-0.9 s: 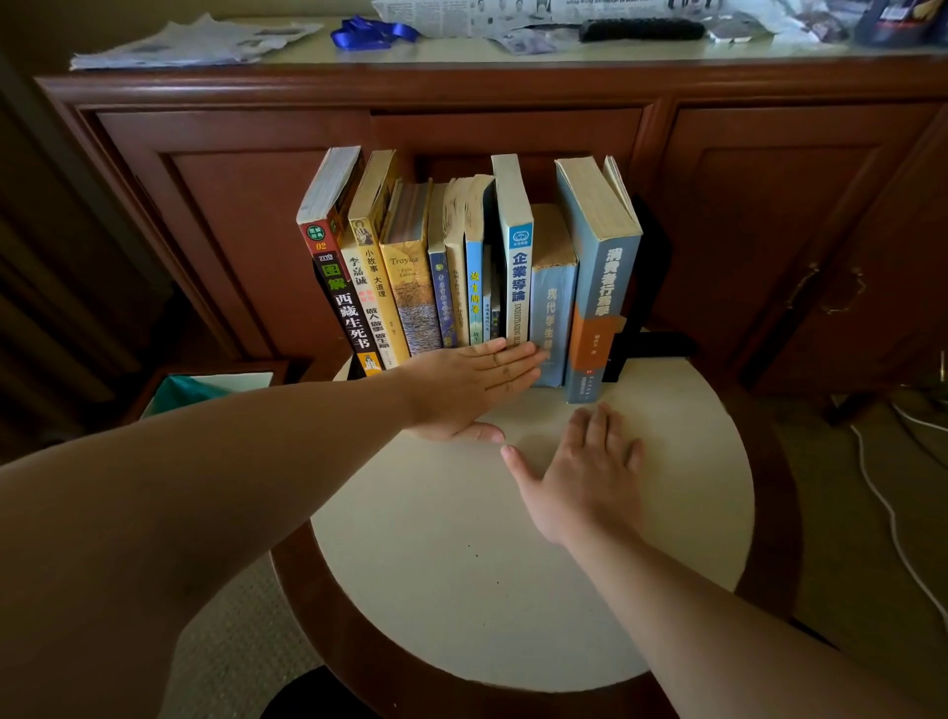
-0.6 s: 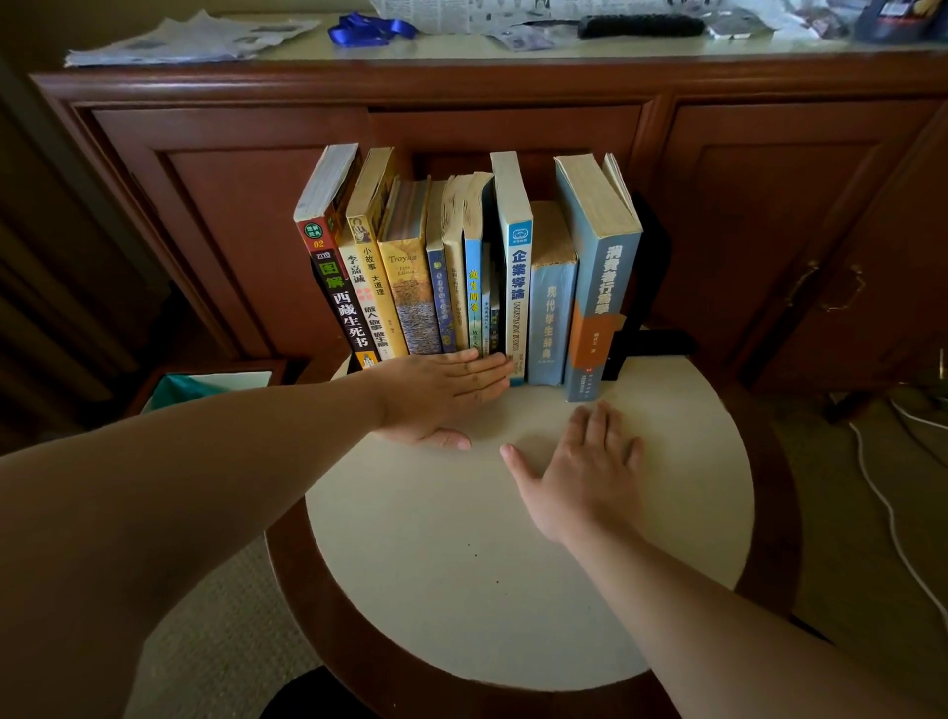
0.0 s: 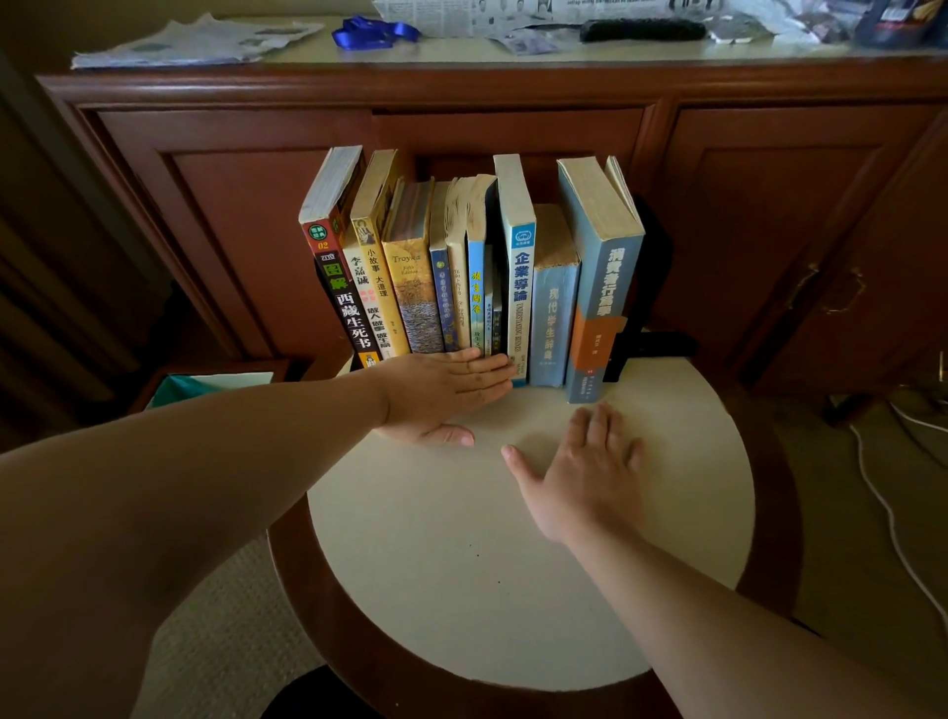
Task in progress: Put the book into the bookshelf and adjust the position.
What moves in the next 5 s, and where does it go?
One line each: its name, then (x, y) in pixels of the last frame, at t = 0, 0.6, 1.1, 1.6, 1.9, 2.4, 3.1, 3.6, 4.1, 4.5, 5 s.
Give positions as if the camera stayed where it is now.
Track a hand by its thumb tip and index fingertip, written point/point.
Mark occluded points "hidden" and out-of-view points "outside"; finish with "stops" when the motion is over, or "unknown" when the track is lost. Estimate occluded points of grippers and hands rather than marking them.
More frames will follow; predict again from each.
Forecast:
left hand: (480, 432)/(509, 371) (564, 431)/(591, 364) (564, 418)/(588, 346) (498, 400)/(504, 352) (444, 368)/(363, 344) (458, 363)/(362, 331) (444, 360)/(366, 331) (446, 363)/(376, 332) (385, 307)/(381, 299) (426, 344)/(406, 296) (435, 351)/(409, 308)
right hand: (512, 443)/(590, 404) (542, 440)/(598, 409) (540, 444)/(589, 409) (541, 374)/(593, 337) (515, 365)/(587, 339) (506, 373)/(582, 345) (511, 372)/(582, 336) (498, 370)/(574, 339) (569, 295)/(582, 303) (518, 344)/(558, 305) (515, 352)/(533, 321)

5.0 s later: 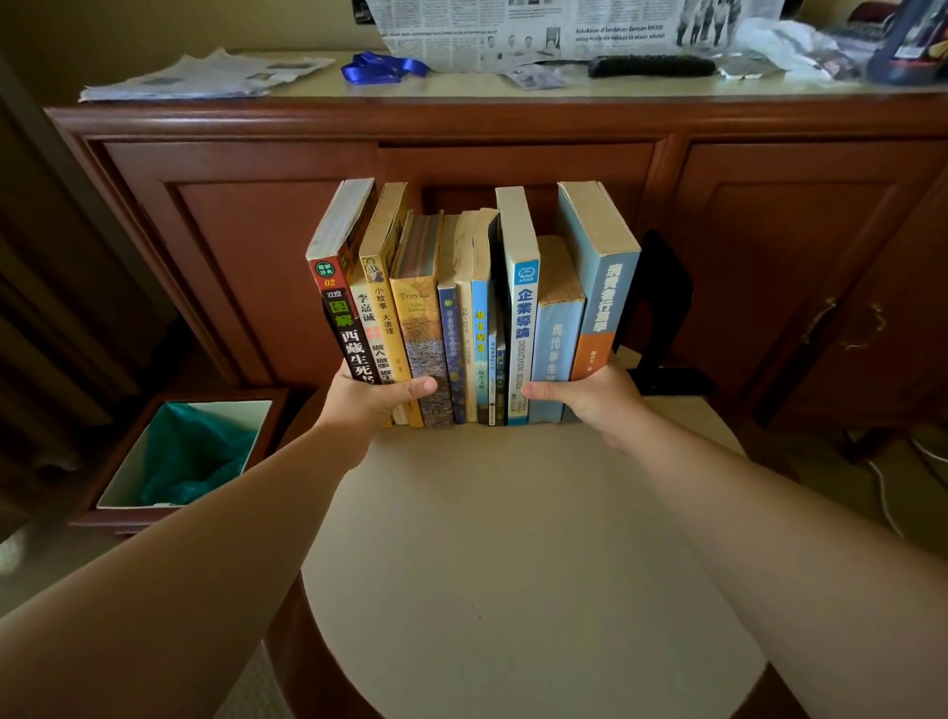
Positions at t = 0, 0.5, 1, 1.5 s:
left hand: (438, 389)/(412, 342) (433, 387)/(409, 345) (436, 387)/(408, 346) (435, 444)/(402, 392)
right hand: (522, 391)/(541, 357) (520, 391)/(542, 361) (521, 390)/(546, 363) (522, 442)/(568, 394)

